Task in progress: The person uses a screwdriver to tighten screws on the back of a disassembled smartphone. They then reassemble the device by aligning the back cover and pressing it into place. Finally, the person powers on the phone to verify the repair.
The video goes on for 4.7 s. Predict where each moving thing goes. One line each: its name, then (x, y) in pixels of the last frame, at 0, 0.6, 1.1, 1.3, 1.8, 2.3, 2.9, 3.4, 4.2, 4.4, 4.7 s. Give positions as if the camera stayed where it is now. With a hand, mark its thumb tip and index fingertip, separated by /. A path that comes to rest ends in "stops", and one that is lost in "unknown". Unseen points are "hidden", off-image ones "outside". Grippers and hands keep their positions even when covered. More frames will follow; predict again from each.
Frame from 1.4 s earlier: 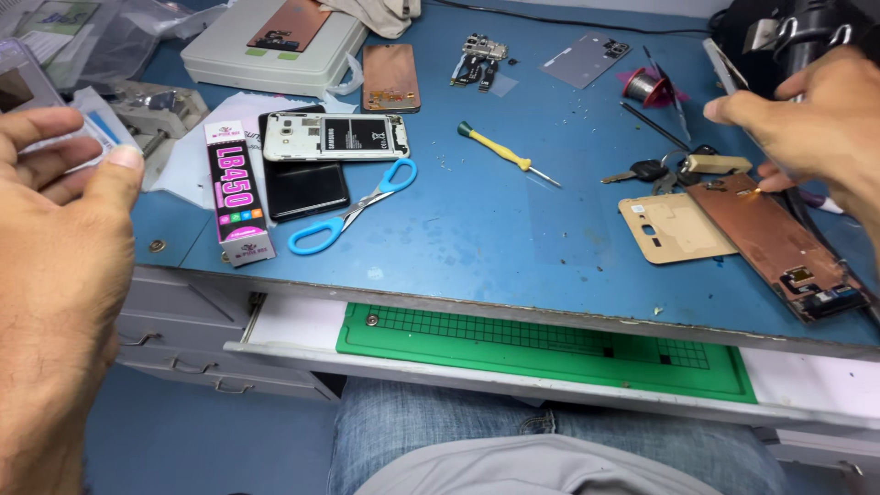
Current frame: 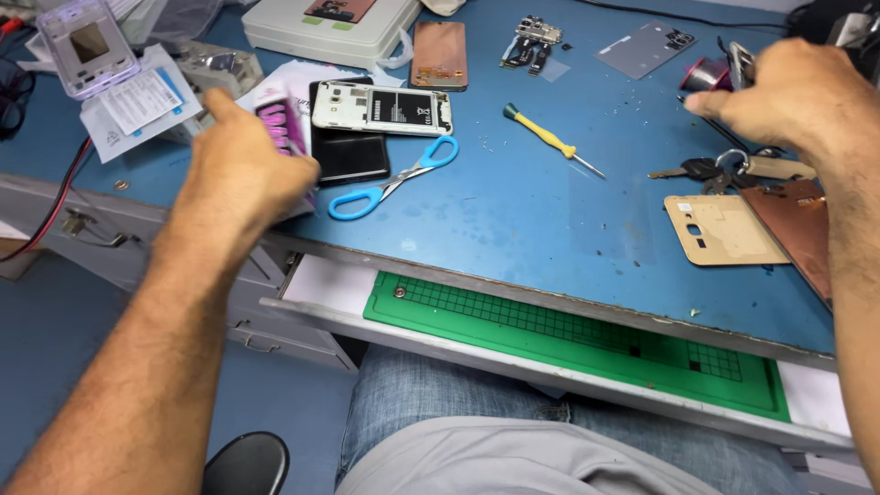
silver phone chassis with dark interior: (741, 66) (806, 90) stops
pink and black LB450 box: (285, 144) (207, 128) (79, 102) (79, 102) (79, 102) hidden hidden hidden hidden hidden hidden
white Samsung phone with exposed battery: (382, 109) (382, 109) (382, 109) (386, 105) (388, 105) (387, 95) (536, 228) (458, 116) (580, 214) (573, 230) (573, 230)
yellow screwdriver with green cap: (550, 139) (550, 139) (550, 139) (550, 139) (550, 139) (550, 139) (669, 55) (582, 364) outside outside (871, 171)
black smartphone: (349, 143) (349, 143) (349, 143) (349, 143) (327, 131) (351, 124) stops
clear plastic film: (609, 213) (609, 213) (609, 213) (609, 213) (609, 213) (609, 213) (629, 48) (447, 294) hidden hidden hidden
left hand: (303, 173)/(208, 97) (148, 50)/(115, 26) (345, 112)/(266, 41) (388, 152)/(275, 56) (360, 151)/(280, 71) (365, 131)/(382, 15) (514, 274)/(531, 157) (432, 172)/(408, 36) (559, 254)/(571, 133) (557, 267)/(553, 156) (459, 101)/(465, 84)
right hand: (693, 107)/(764, 110) (621, 147)/(656, 110) (579, 154)/(589, 132) (555, 177)/(563, 152) (554, 183)/(562, 158) (674, 131)/(680, 102) (644, 47)/(634, 40) (584, 320)/(552, 337) (868, 268)/(794, 298) outside/(839, 203) outside/(867, 157)

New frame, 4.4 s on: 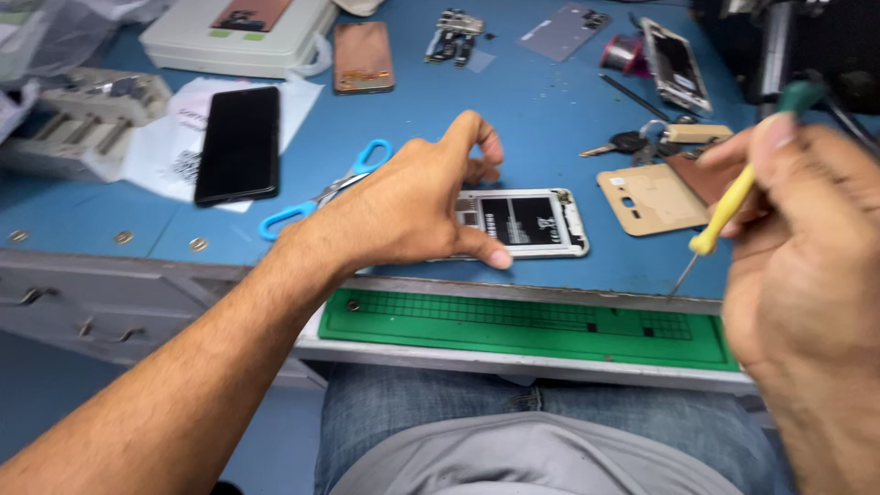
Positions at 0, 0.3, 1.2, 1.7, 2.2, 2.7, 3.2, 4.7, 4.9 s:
yellow screwdriver with green cap: (736, 195) (731, 140) (630, 39) (628, 44) (644, 156) (644, 172) (654, 182) (622, 74) (589, 74)
left hand: (500, 262)/(483, 154) (389, 108)/(393, 90) (550, 120)/(575, 105) (562, 124)/(580, 117) (568, 222)/(605, 212) (559, 226)/(599, 214) (444, 125)/(445, 105) (533, 168)/(556, 169) (499, 173)/(521, 176)
right hand: (791, 129)/(736, 171) (791, 85)/(755, 127) (688, 10)/(649, 34) outside/(643, 22) (648, 133)/(646, 95) (635, 163)/(645, 108) (635, 165)/(649, 94) (639, 8)/(622, 34) (597, 20)/(583, 45)

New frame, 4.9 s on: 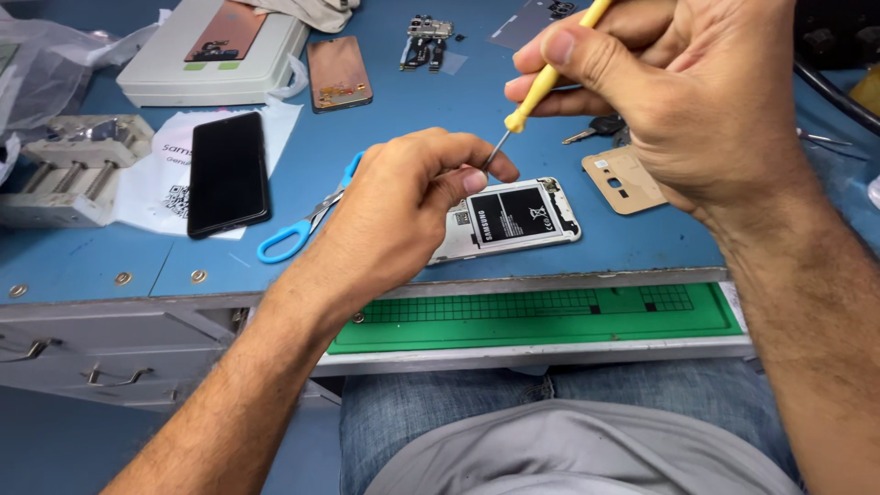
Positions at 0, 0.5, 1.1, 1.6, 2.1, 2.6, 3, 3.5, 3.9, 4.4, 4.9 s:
yellow screwdriver with green cap: (549, 76) (517, 61) (509, 66) (491, 119) (493, 127) (492, 125) (481, 129) (532, 47) (543, 57) (530, 79) (504, 154)
left hand: (479, 176)/(501, 176) (463, 138)/(489, 139) (459, 148)/(480, 151) (442, 192)/(482, 169) (424, 157)/(438, 130) (404, 132)/(414, 123) (400, 140)/(409, 121) (453, 105)/(473, 112) (470, 116)/(491, 130) (479, 150)/(498, 153) (457, 236)/(481, 174)
right hand: (554, 22)/(544, 46) (533, 9)/(514, 14) (513, 29)/(507, 44) (491, 109)/(474, 60) (473, 121)/(469, 55) (481, 109)/(465, 33) (470, 118)/(451, 38) (553, 1)/(537, 20) (555, 7)/(545, 25) (544, 44)/outside (505, 151)/(476, 93)

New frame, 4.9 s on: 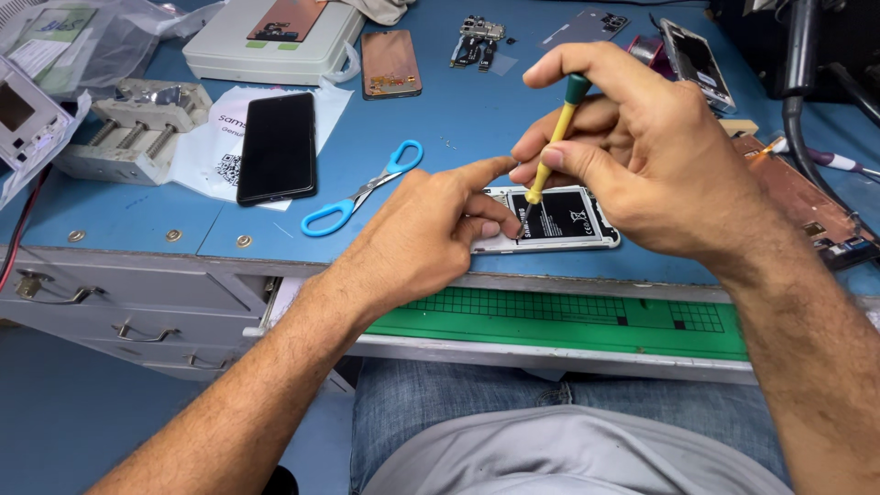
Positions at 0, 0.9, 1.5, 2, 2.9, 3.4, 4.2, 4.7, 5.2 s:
yellow screwdriver with green cap: (554, 146) (552, 169) (546, 173) (537, 170) (564, 107) (535, 76) (457, 112) (454, 110) (464, 108)
left hand: (494, 224)/(523, 166) (431, 128)/(439, 95) (426, 112)/(447, 93) (440, 129)/(449, 114) (486, 190)/(505, 174) (476, 179)/(490, 161) (437, 177)/(447, 150) (437, 191)/(433, 126) (442, 193)/(434, 128)
right hand: (556, 143)/(533, 82) (530, 159)/(527, 73) (537, 161)/(522, 76) (537, 149)/(518, 68) (576, 68)/outside (550, 52)/outside (455, 93)/(422, 58) (430, 98)/(411, 28) (443, 92)/(428, 11)

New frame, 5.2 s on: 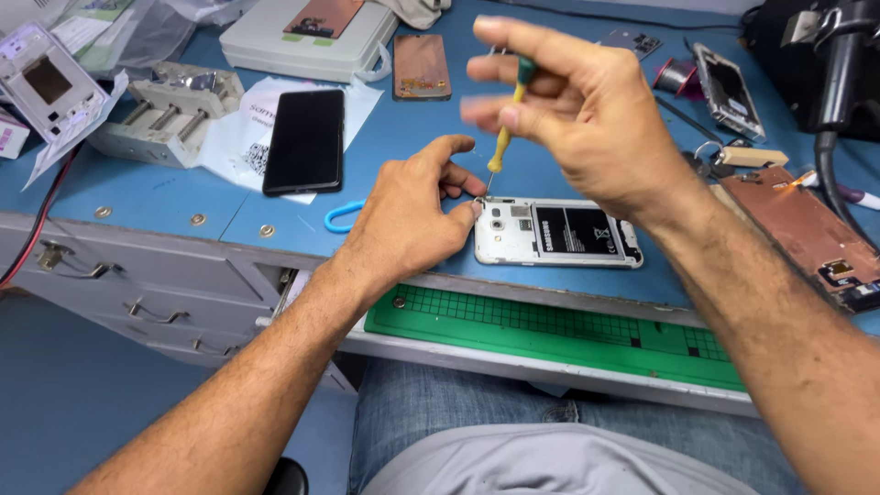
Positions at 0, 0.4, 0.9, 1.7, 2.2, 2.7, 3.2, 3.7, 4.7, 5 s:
yellow screwdriver with green cap: (509, 124) (506, 128) (548, 119) (633, 72) (597, 95) (555, 80) (542, 144) (536, 148) (540, 157) (532, 151)
left hand: (474, 204)/(470, 140) (445, 155)/(459, 115) (459, 138)/(487, 130) (547, 150)/(566, 145) (514, 172)/(538, 170) (502, 156)/(521, 153) (499, 213)/(516, 191) (486, 184)/(500, 157) (457, 100)/(464, 101) (457, 145)/(462, 131)
right hand: (489, 106)/(483, 26) (490, 116)/(481, 39) (553, 84)/(554, 11) (669, 22)/(675, 16) (610, 50)/(618, 61) (567, 43)/(554, 47) (542, 128)/(526, 91) (521, 138)/(516, 64) (533, 143)/(527, 66) (518, 133)/(513, 65)

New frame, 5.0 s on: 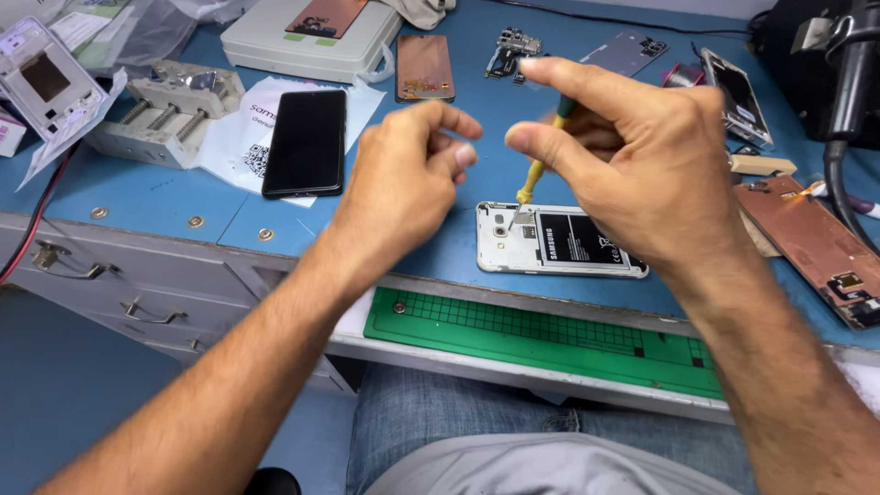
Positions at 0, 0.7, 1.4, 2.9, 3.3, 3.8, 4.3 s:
yellow screwdriver with green cap: (543, 155) (534, 99) (498, 152) (476, 176) (479, 183) (492, 185) (574, 131)
left hand: (465, 147)/(470, 133) (476, 187)/(491, 174) (479, 230)/(493, 192) (466, 142)/(464, 124) (467, 143)/(476, 130) (453, 112)/(469, 92) (499, 171)/(522, 162)
right hand: (529, 137)/(526, 67) (553, 50)/outside (508, 130)/(481, 75) (476, 171)/(456, 89) (475, 168)/(457, 94) (479, 176)/(476, 104) (579, 114)/(595, 24)

